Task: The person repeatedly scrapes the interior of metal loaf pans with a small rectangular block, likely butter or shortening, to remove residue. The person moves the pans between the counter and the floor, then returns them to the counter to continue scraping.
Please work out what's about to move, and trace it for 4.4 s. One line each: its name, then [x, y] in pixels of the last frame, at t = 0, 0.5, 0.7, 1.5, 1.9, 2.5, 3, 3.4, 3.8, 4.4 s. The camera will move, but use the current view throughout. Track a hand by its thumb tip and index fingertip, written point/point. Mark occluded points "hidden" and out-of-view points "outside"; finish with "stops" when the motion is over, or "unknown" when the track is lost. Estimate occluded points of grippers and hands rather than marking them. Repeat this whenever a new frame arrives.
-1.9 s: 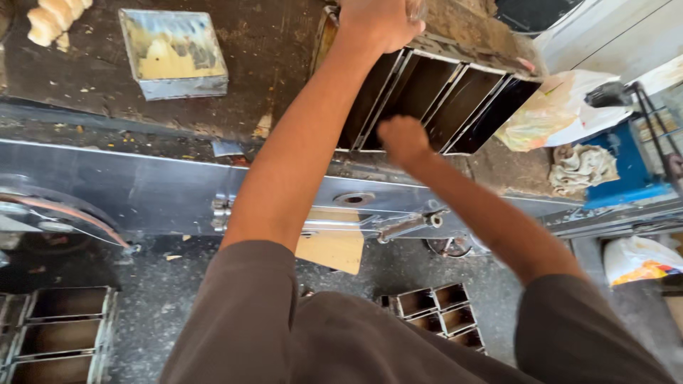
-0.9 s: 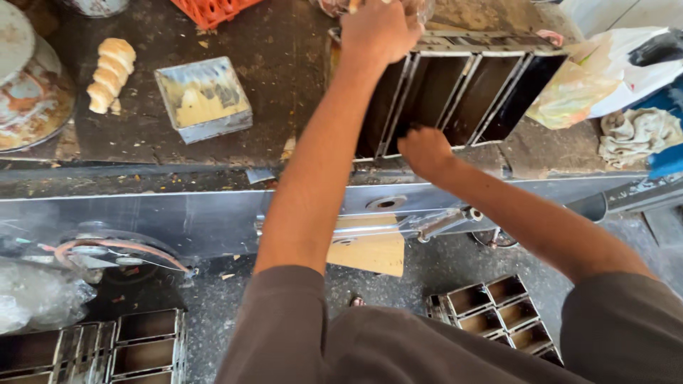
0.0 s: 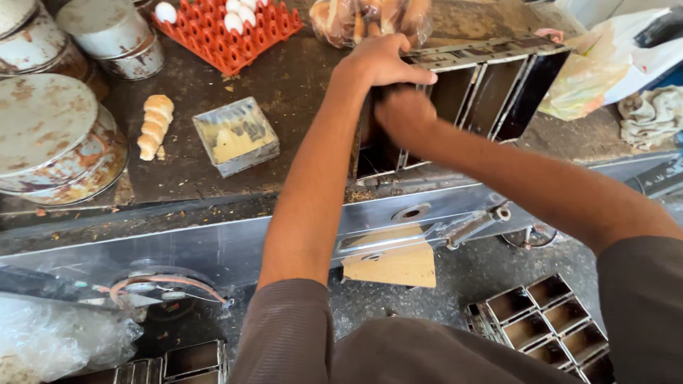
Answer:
left hand: [426, 83]/[401, 47] [418, 86]/[393, 44] [424, 84]/[385, 45] unknown
right hand: [393, 126]/[395, 121] [359, 140]/[359, 116] [347, 150]/[349, 110] [353, 175]/[358, 175] [410, 108]/[403, 89] [379, 95]/[378, 89] [465, 105]/[463, 93] [424, 146]/[419, 117] [405, 110]/[402, 110] [427, 137]/[430, 102]

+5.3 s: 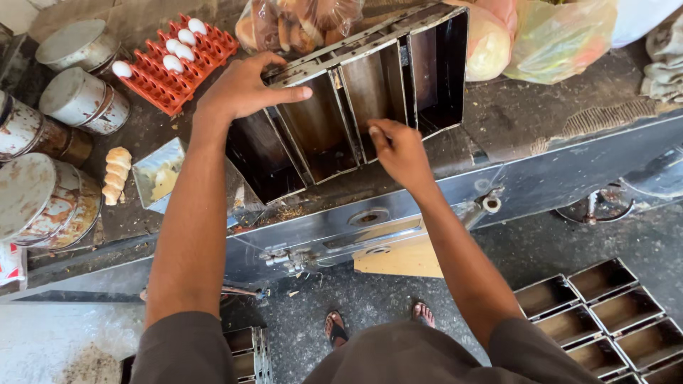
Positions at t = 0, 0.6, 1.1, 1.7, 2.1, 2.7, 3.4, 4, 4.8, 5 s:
four-compartment metal loaf pan: [347, 107] [346, 99] [346, 93] [337, 102] [340, 104] [334, 103] [335, 97] stops
right hand: [374, 125]/[370, 117] [359, 97]/[349, 60] [384, 172]/[392, 173] [443, 143]/[441, 131] [431, 93]/[429, 59] [421, 84]/[415, 54] [406, 86]/[392, 56] [413, 98]/[402, 64] [404, 65]/[392, 45] [402, 73]/[389, 44]

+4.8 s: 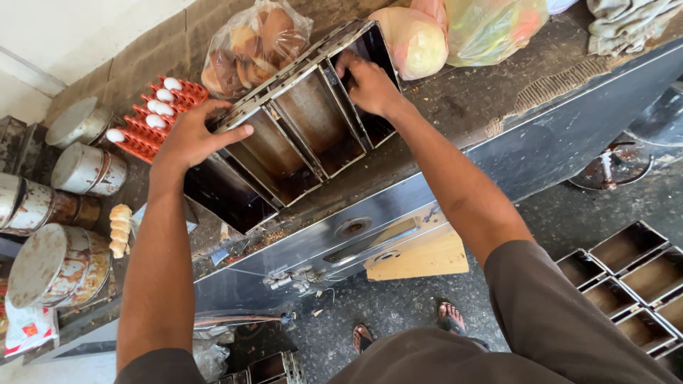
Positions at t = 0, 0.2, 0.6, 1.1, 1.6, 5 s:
left hand: [247, 135]/[228, 107] [248, 134]/[229, 107] [249, 134]/[228, 106] [250, 140]/[226, 107] [256, 148]/[233, 114] unknown
right hand: [356, 85]/[340, 69] [356, 93]/[337, 69] [374, 121]/[378, 120] [377, 120]/[373, 115] [408, 131]/[404, 117] [420, 187]/[417, 178]

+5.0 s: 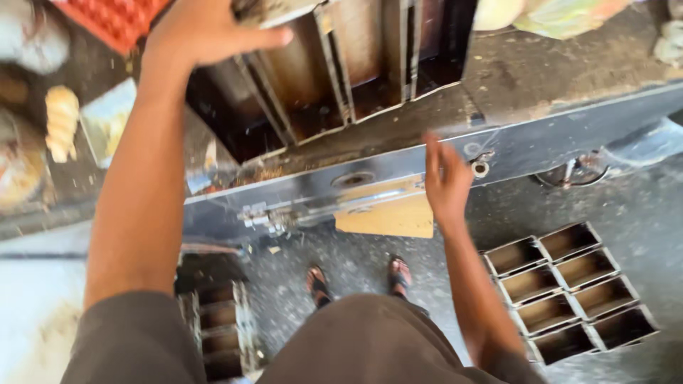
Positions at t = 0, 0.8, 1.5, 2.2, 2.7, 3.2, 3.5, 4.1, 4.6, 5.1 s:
four-compartment metal loaf pan: hidden [323, 53] [323, 62] [320, 79] [362, 158] [430, 235] [458, 249] [535, 279] stops
right hand: [430, 155]/[429, 144] outside [393, 42]/[389, 37] [429, 117]/[434, 94] [488, 304]/[499, 302] outside outside outside [485, 321]/[481, 318] [336, 306]/[336, 302]

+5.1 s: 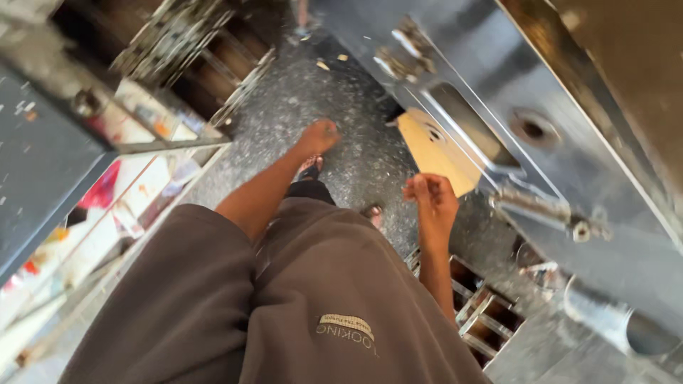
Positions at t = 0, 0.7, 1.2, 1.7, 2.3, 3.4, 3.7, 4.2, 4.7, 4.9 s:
four-compartment metal loaf pan: [107, 27] [107, 27] [107, 27] [136, 26] [225, 6] outside outside outside outside outside
left hand: [339, 139]/[333, 130] [213, 107]/[214, 108] [187, 49]/[175, 48] [179, 56]/[175, 59] [245, 62]/[255, 71] outside outside outside outside outside
right hand: [418, 183]/[418, 181] [251, 88]/[253, 80] [251, 119]/[257, 113] [266, 145]/[271, 140] [340, 155]/[340, 157] [468, 205]/[471, 204] [458, 185]/[462, 184] [465, 185]/[470, 183] [563, 134]/[565, 128] [556, 127]/[555, 121]

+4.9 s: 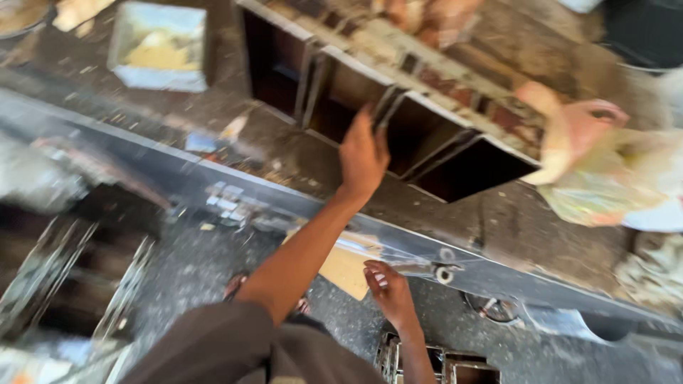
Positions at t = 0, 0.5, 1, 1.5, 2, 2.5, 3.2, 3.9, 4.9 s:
square metal tin of butter: [160, 47] [160, 47] [183, 41] [171, 32] [173, 31] [182, 40] [178, 33] stops
left hand: [382, 122]/[370, 98] [251, 121]/[220, 100] [188, 86]/[124, 33] [180, 80]/[137, 48] [188, 84]/[141, 49] [192, 87]/[144, 52] [189, 143]/[175, 114] [219, 158]/[212, 147] [218, 166]/[211, 158]
right hand: [368, 270]/[369, 261] [326, 250]/[324, 241] [207, 88]/[206, 72] [199, 39]/[171, 22] [199, 70]/[177, 53] [206, 62]/[187, 66] [231, 134]/[224, 85] [252, 182]/[254, 134] [236, 186]/[231, 130]

